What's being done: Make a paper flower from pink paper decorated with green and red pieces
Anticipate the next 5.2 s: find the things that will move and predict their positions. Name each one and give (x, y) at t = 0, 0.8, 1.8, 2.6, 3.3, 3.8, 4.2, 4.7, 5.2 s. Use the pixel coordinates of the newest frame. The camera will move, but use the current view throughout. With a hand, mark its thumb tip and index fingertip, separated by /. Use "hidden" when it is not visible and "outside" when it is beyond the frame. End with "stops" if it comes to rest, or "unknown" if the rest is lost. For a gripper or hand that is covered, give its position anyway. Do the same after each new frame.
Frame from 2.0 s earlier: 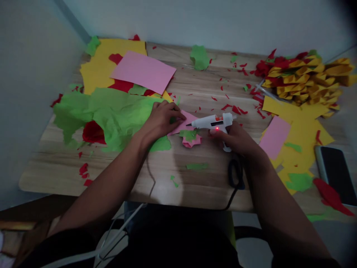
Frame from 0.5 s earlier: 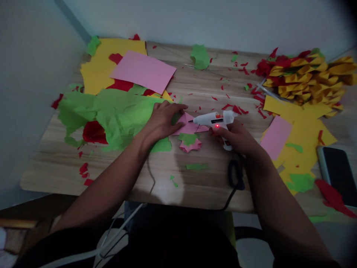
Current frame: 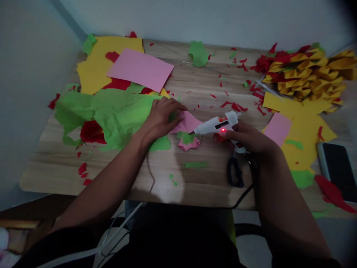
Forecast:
white hot glue gun: (221, 124) (216, 129) (216, 129) (233, 113) (227, 112) (224, 112) stops
narrow green paper strip: (196, 165) (196, 165) (196, 165) (196, 165) (196, 166) (194, 160) (189, 139) (188, 131) (187, 131)
left hand: (183, 118)/(185, 112) (184, 131)/(187, 127) (185, 131)/(187, 127) (185, 127)/(190, 117) (198, 170)/(196, 162) (191, 166)/(189, 167) (186, 141)/(185, 139) (188, 132)/(186, 128) (186, 134)/(186, 131)
right hand: (216, 133)/(217, 141) (211, 139)/(218, 146) (211, 139)/(226, 148) (225, 121)/(221, 131) (220, 120)/(215, 131) (217, 120)/(213, 130) (216, 120)/(211, 130) stops

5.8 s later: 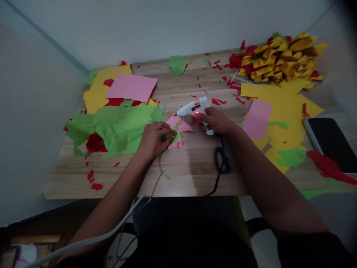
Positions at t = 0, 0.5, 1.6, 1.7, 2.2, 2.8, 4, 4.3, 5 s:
white hot glue gun: (196, 107) (200, 102) (192, 102) (189, 105) (98, 134) outside (43, 161) stops
large green crepe paper sheet: (116, 127) (116, 127) (116, 127) (116, 127) (116, 127) (116, 127) (146, 58) (159, 66) (184, 83)
large red crepe paper sheet: (96, 143) (96, 143) (96, 143) (96, 143) (96, 143) (96, 143) (96, 143) (96, 143) (108, 124)
black-handled scissors: (221, 152) (221, 152) (221, 152) (221, 152) (221, 152) (221, 152) (221, 152) (221, 152) (218, 144)
left hand: (173, 137)/(175, 135) (172, 123)/(174, 123) (123, 102)/(133, 122) (95, 104)/(118, 126) (99, 179)/(105, 171) outside (53, 175)/(36, 164) (88, 151)/(91, 141) (103, 132)/(107, 132)
right hand: (192, 115)/(192, 125) (195, 110)/(194, 120) (187, 130)/(181, 115) (183, 142)/(176, 117) (93, 189)/(76, 155) (36, 194)/(4, 163) (161, 52)/(161, 51) unknown

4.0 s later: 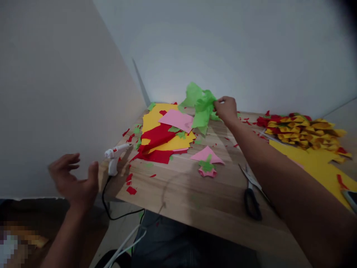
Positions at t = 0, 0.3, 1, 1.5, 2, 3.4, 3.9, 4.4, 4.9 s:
large green crepe paper sheet: (201, 106) (207, 112) (222, 126) stops
large red crepe paper sheet: (157, 136) (157, 136) (166, 139) (177, 132) (173, 131) (167, 130) (169, 130) (172, 129) (172, 129)
black-handled scissors: (252, 188) (252, 188) (254, 185) (258, 188) (260, 150) (200, 139) (202, 140) (204, 142) (205, 143)
left hand: (118, 164)/(110, 152) (147, 154)/(148, 148) (163, 144)/(161, 145) (187, 127)/(186, 132) (187, 132)/(184, 125) (188, 131)/(174, 111) (190, 135)/(188, 120) (192, 138)/(191, 127) (192, 136)/(192, 127)

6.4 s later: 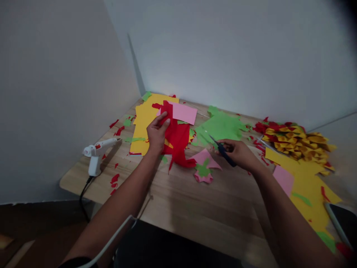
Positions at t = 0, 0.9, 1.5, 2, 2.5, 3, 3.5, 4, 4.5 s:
large red crepe paper sheet: (176, 139) (163, 129) stops
small red crepe paper piece: (167, 112) (175, 129) (209, 144) (217, 157) (215, 154) (226, 150) (227, 151) (225, 157) (225, 156)
black-handled scissors: (220, 149) (236, 143) (230, 144) (235, 149) stops
left hand: (171, 120)/(168, 113) (179, 133)/(177, 128) (212, 145)/(204, 137) (214, 151)/(213, 149) (214, 144)/(210, 147) (222, 169)/(219, 156) (221, 164)/(218, 154) (217, 159)/(218, 153) (213, 151)/(219, 149)
right hand: (215, 153)/(214, 147) (237, 149)/(240, 140) (233, 153)/(231, 143) (225, 155)/(222, 148) (219, 158)/(220, 150) (229, 150)/(228, 156) (229, 151)/(235, 161) (226, 157)/(234, 164) (227, 156)/(232, 163)

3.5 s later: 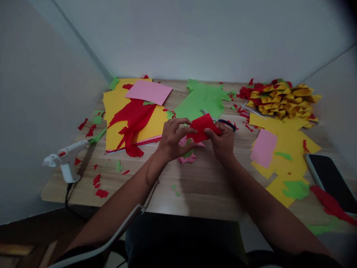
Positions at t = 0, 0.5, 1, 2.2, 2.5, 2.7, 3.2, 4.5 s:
small red crepe paper piece: (202, 128) (200, 135) (200, 134) (189, 131) (191, 135) (188, 132) (194, 175) (188, 181)
left hand: (198, 143)/(194, 133) (193, 139)/(194, 132) (185, 132)/(194, 128) (178, 120)/(178, 115) (188, 127)/(192, 120) (181, 120)/(182, 115) (176, 168)/(175, 148) (191, 208)/(195, 178)
right hand: (202, 128)/(213, 136) (200, 135)/(212, 140) (201, 134)/(210, 140) (200, 137)/(205, 147) (198, 140)/(201, 148) (199, 138)/(205, 147) (210, 167)/(214, 165) (207, 177)/(202, 169)

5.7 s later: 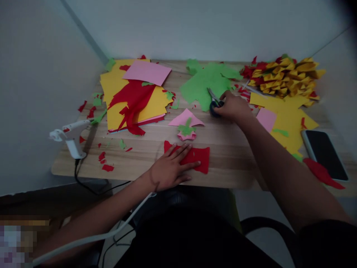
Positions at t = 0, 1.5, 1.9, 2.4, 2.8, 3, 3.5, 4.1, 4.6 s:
small red crepe paper piece: (190, 157) (197, 164) (196, 162) (197, 165) stops
black-handled scissors: (217, 103) (216, 222) (206, 209) (207, 225) (204, 220) (202, 215) (201, 206) (206, 217) (203, 206)
left hand: (191, 178)/(200, 163) (190, 169)/(189, 161) (189, 169)/(189, 158) (189, 171)/(188, 163) (189, 171)/(187, 162) (188, 170)/(187, 162) (188, 170)/(188, 160) (189, 172)/(189, 158) (189, 173)/(189, 157)
right hand: (216, 109)/(222, 100) (212, 236)/(207, 214) (200, 220)/(200, 207) (203, 242)/(201, 219) (202, 242)/(200, 214) (198, 233)/(197, 208) (192, 221)/(194, 198) (203, 235)/(200, 211) (198, 217)/(200, 202)

